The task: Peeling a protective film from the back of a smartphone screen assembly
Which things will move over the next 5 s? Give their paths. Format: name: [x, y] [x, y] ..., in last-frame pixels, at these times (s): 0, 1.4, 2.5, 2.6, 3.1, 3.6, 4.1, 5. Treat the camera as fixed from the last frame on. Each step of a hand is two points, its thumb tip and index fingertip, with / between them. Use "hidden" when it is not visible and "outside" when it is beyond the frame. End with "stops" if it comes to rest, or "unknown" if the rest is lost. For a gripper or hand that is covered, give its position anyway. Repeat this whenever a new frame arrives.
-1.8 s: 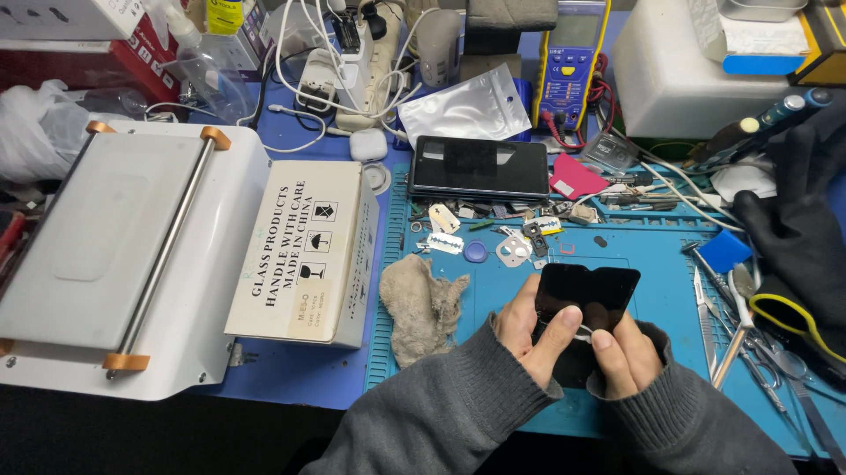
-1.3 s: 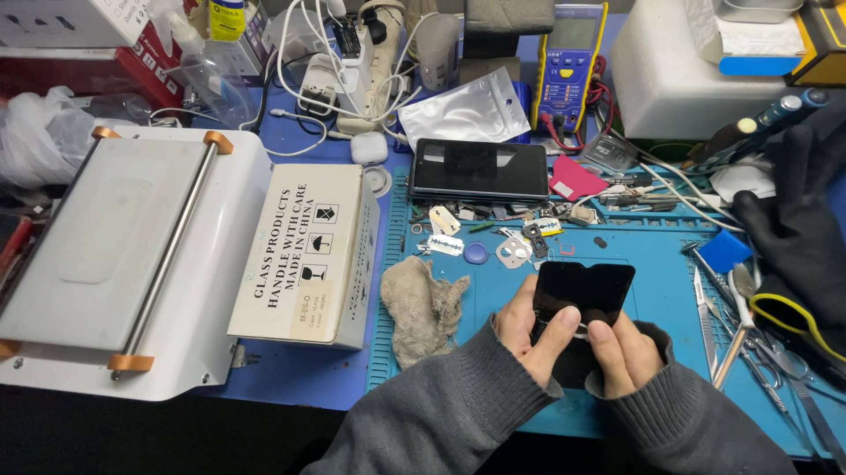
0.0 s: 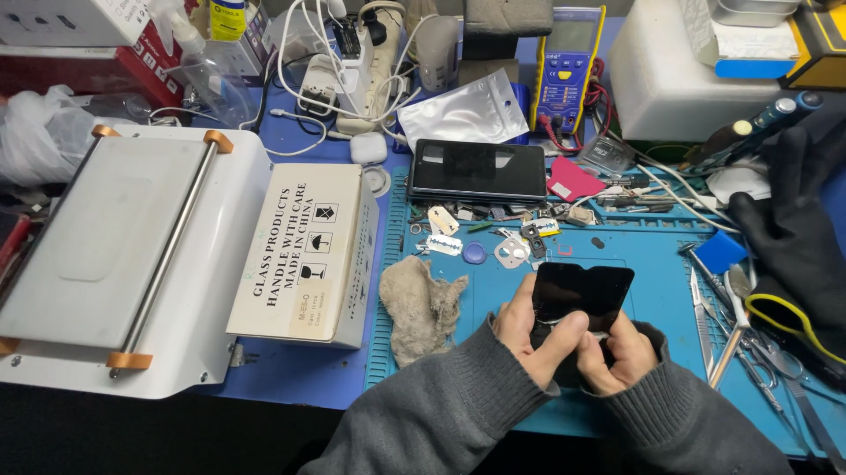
left hand: [582, 315]/[580, 285] [573, 335]/[557, 295] [563, 321]/[562, 290] [558, 310]/[564, 286] [560, 325]/[555, 294] [563, 310]/[574, 284] [552, 324]/[568, 288] [541, 318]/[541, 324]
right hand: [585, 335]/[579, 293] [590, 331]/[580, 299] [567, 313]/[571, 290] [567, 315]/[571, 289] [573, 307]/[570, 291] [570, 322]/[572, 291] stops

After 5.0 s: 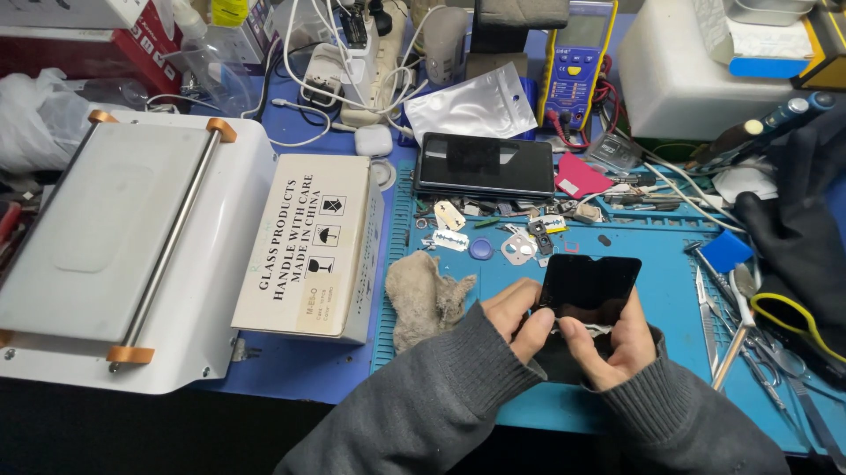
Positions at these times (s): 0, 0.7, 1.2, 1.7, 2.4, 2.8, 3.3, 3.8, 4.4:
left hand: [550, 313]/[547, 320] [555, 320]/[542, 328] [559, 318]/[549, 324] [563, 347]/[562, 321] [530, 306]/[552, 295] [551, 301]/[553, 294] [561, 288]/[557, 296] [554, 302]/[556, 300] [556, 296]/[552, 301]
right hand: [568, 321]/[580, 276] [567, 316]/[580, 280] [573, 326]/[584, 277] [565, 322]/[583, 278] [582, 311]/[606, 275] [594, 307]/[594, 265] [564, 321]/[590, 285] [574, 296]/[618, 265] [559, 318]/[587, 275]

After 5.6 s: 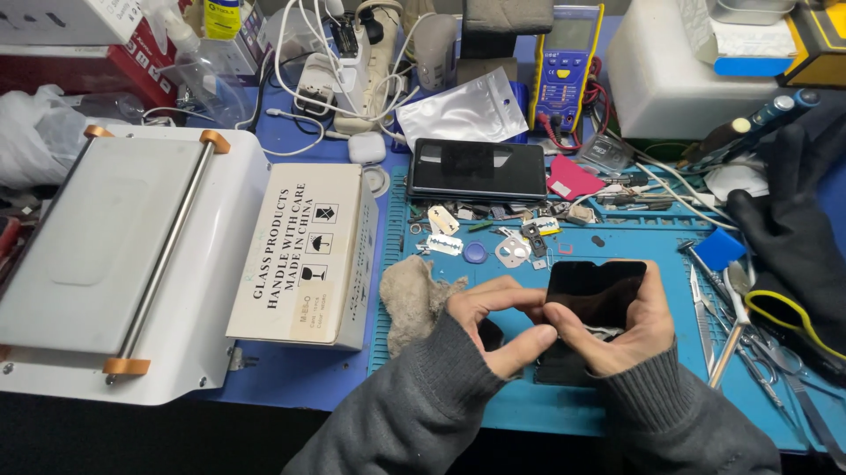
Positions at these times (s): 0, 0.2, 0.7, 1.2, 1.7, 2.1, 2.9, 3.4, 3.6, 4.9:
left hand: [559, 353]/[557, 299] [553, 297]/[553, 310] [554, 321]/[554, 307] [556, 306]/[556, 307] [557, 315]/[554, 311] [549, 320]/[560, 307] [546, 343]/[550, 303] [560, 305]/[559, 306] [553, 312]/[553, 308] [555, 304]/[554, 309]
right hand: [547, 312]/[595, 279] [545, 325]/[585, 283] [558, 313]/[591, 287] [571, 323]/[584, 283] [561, 331]/[584, 290] [564, 327]/[588, 286] [573, 311]/[600, 283] [555, 328]/[597, 285] [572, 313]/[591, 279] [549, 329]/[588, 278]

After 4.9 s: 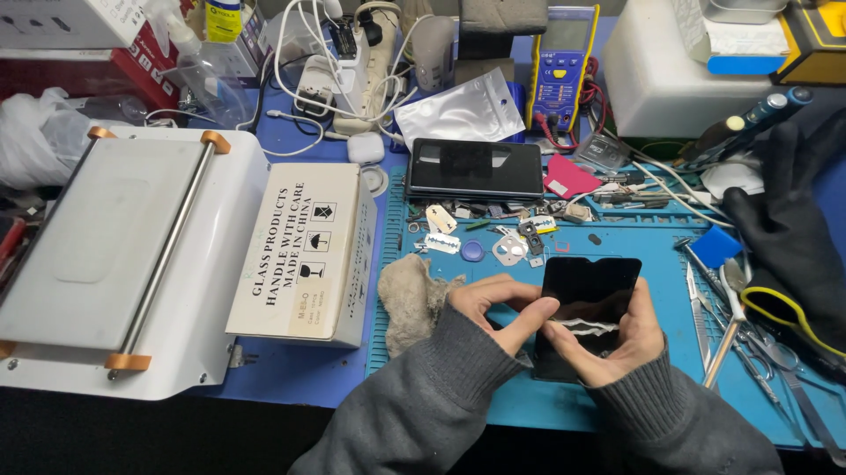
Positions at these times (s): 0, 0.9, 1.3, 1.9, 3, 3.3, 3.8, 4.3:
left hand: [553, 301]/[552, 305] [554, 306]/[555, 307] [549, 323]/[552, 298] [552, 320]/[553, 309] [552, 325]/[561, 305] [550, 330]/[559, 309] [558, 326]/[558, 325] [549, 335]/[564, 317]
right hand: [548, 325]/[586, 275] [560, 332]/[590, 281] [555, 320]/[583, 284] [570, 340]/[591, 282] [558, 319]/[585, 283] [559, 330]/[592, 281] [568, 328]/[590, 287] [568, 333]/[599, 285]

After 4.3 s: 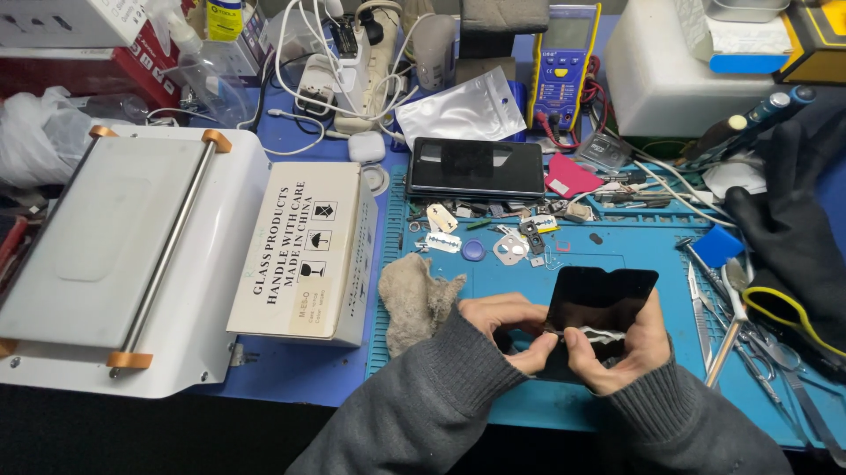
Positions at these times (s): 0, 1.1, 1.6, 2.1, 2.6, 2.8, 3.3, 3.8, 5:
black smartphone screen assembly: [595, 323] [594, 323] [592, 324] [593, 321] [596, 324] [596, 324] [595, 322] [594, 321] [572, 169]
left hand: [551, 334]/[566, 316] [551, 334]/[560, 328] [562, 327]/[558, 327] [571, 320]/[561, 328] [572, 328]/[545, 340] [578, 327]/[574, 329] [578, 333]/[579, 319] [576, 337]/[583, 314] [549, 186]/[552, 169]
right hand: [570, 332]/[601, 284] [566, 330]/[599, 283] [588, 339]/[597, 283] [591, 335]/[598, 287] [591, 333]/[596, 288] [598, 335]/[599, 281] [594, 333]/[599, 286] [596, 329]/[599, 286] [609, 188]/[617, 183]

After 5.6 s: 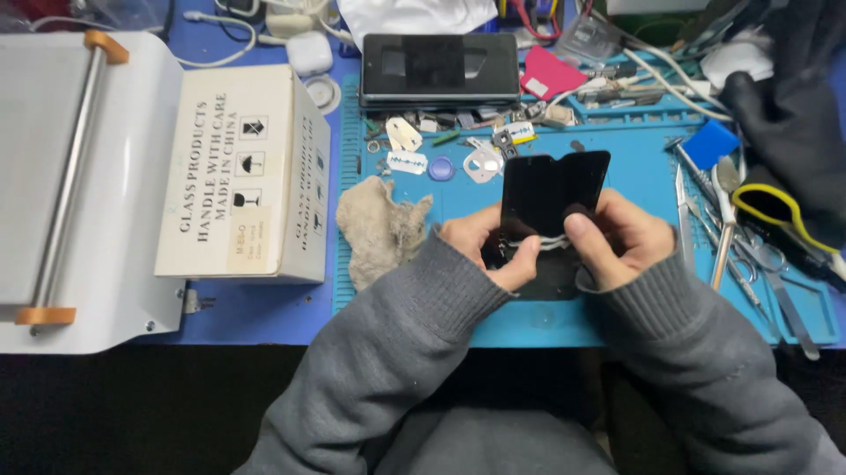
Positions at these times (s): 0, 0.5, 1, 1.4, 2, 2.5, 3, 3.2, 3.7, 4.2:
black smartphone screen assembly: [549, 226] [555, 308] [559, 316] stops
left hand: [533, 240]/[532, 234] [566, 312]/[568, 301] [565, 329]/[567, 312] [571, 322]/[568, 314] [570, 324]/[565, 315] [574, 324]/[572, 307] [572, 327]/[566, 316] [571, 325]/[568, 306] [573, 327]/[574, 309] [567, 324]/[561, 324]
right hand: [571, 212]/[566, 223] [576, 318]/[564, 272] [590, 326]/[595, 336] [590, 324]/[592, 337] [595, 324]/[596, 331] [601, 317]/[598, 327] [615, 313]/[602, 329] [602, 318]/[597, 326] [601, 316]/[599, 328] [592, 331]/[596, 332]

